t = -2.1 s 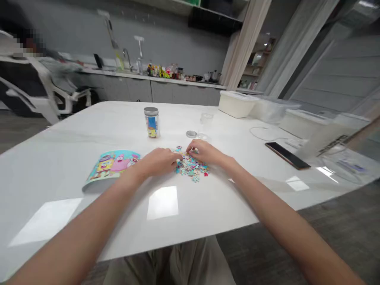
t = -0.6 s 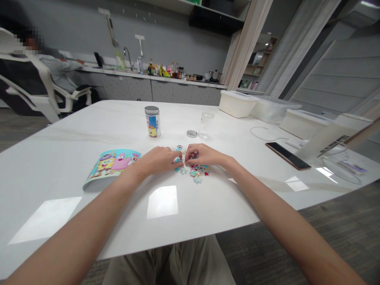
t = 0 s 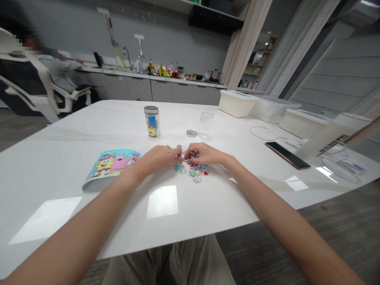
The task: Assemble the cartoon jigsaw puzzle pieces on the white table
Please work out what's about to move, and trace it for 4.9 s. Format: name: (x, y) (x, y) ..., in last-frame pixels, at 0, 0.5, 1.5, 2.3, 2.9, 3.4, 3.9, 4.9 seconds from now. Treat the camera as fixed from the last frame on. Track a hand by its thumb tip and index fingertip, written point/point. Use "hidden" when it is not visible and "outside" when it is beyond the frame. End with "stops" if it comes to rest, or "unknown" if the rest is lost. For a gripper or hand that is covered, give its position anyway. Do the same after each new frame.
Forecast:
left hand: (181, 158)/(177, 158) (180, 159)/(179, 159) (179, 159)/(178, 160) (179, 159)/(178, 161) (179, 159)/(178, 161) (179, 159)/(178, 160) (169, 148)/(167, 149) (165, 150)/(161, 153)
right hand: (188, 163)/(185, 161) (193, 168)/(190, 166) (189, 168)/(189, 167) (194, 173)/(192, 169) (196, 173)/(196, 170) (192, 166)/(192, 163) (192, 149)/(192, 147) (204, 145)/(196, 144)

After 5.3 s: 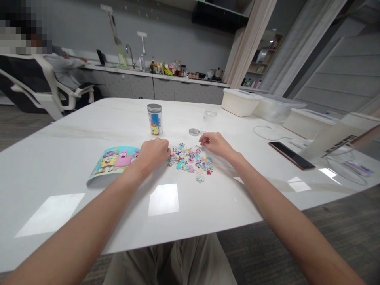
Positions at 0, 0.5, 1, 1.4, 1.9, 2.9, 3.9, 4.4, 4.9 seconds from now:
left hand: (167, 148)/(163, 151) (167, 148)/(164, 150) (167, 148)/(164, 150) (167, 148)/(164, 150) (167, 148)/(164, 150) (168, 149)/(164, 151) (167, 149)/(164, 150) (188, 165)/(194, 161) (184, 164)/(182, 164)
right hand: (208, 145)/(199, 145) (208, 145)/(199, 145) (205, 148)/(200, 147) (205, 147)/(200, 147) (203, 147)/(200, 147) (200, 159)/(200, 159) (197, 159)/(194, 157) (195, 154)/(192, 153) (200, 166)/(200, 163)

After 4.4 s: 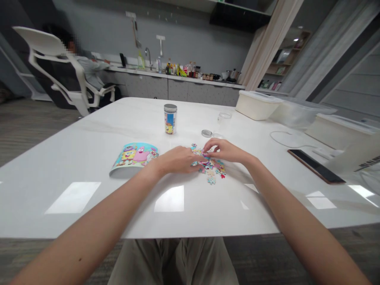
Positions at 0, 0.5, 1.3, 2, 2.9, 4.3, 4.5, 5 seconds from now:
pile of colorful jigsaw puzzle pieces: (208, 165) (208, 165) (204, 163) (205, 159) (203, 158) (200, 159) stops
left hand: (200, 165)/(205, 162) (196, 164)/(194, 164) (190, 156)/(190, 156) (203, 170)/(205, 167) (206, 170)/(203, 172) (197, 160)/(193, 159) (197, 159)/(193, 158) (194, 162)/(192, 163)
right hand: (207, 155)/(205, 154) (211, 167)/(212, 165) (209, 155)/(200, 157) (215, 162)/(217, 160) (211, 159)/(215, 160) (206, 178)/(203, 176) (206, 177)/(203, 175) (207, 175)/(201, 173)

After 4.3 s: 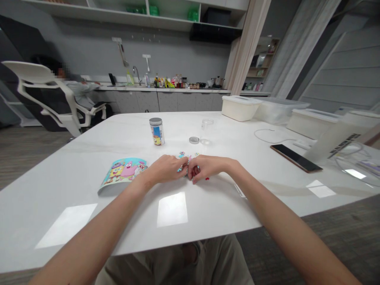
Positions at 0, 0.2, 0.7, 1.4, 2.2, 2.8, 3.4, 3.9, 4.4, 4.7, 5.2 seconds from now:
right hand: (194, 184)/(192, 182) (195, 183)/(191, 181) (195, 181)/(190, 180) (194, 179)/(191, 178) (191, 158)/(192, 156) (201, 159)/(198, 161) (205, 162)/(204, 161) (209, 166)/(209, 167) (211, 172)/(209, 169) (208, 167)/(207, 167) (204, 156)/(203, 158)

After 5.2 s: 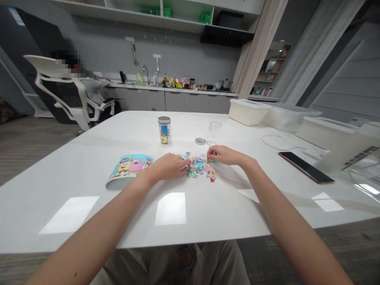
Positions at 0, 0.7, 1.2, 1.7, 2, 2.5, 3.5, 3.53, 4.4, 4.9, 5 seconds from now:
left hand: (186, 168)/(185, 167) (186, 168)/(186, 167) (185, 168)/(185, 166) (186, 168)/(185, 167) (186, 168)/(185, 167) (186, 169)/(184, 167) (186, 169)/(186, 167) (186, 168)/(186, 167) (173, 159)/(173, 163) (184, 164)/(182, 166) (186, 164)/(183, 165)
right hand: (210, 157)/(208, 159) (217, 173)/(214, 171) (211, 160)/(208, 160) (210, 169)/(210, 169) (211, 174)/(212, 173) (203, 163)/(199, 165) (206, 174)/(208, 174) (205, 173)/(207, 173) (208, 154)/(204, 153) (196, 170)/(191, 161) (198, 168)/(193, 161)

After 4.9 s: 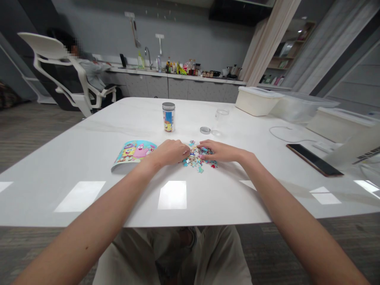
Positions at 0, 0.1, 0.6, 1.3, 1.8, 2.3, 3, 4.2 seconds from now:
left hand: (188, 152)/(186, 155) (190, 152)/(186, 154) (185, 149)/(181, 151) (189, 151)/(184, 152) (193, 159)/(188, 151) (192, 155)/(187, 151) (191, 155)/(187, 149) (189, 153)/(186, 151)
right hand: (200, 159)/(195, 149) (202, 156)/(197, 150) (212, 149)/(204, 150) (211, 153)/(202, 152) (204, 155)/(199, 155) (196, 164)/(192, 159) (197, 159)/(191, 158) (199, 155)/(194, 155)

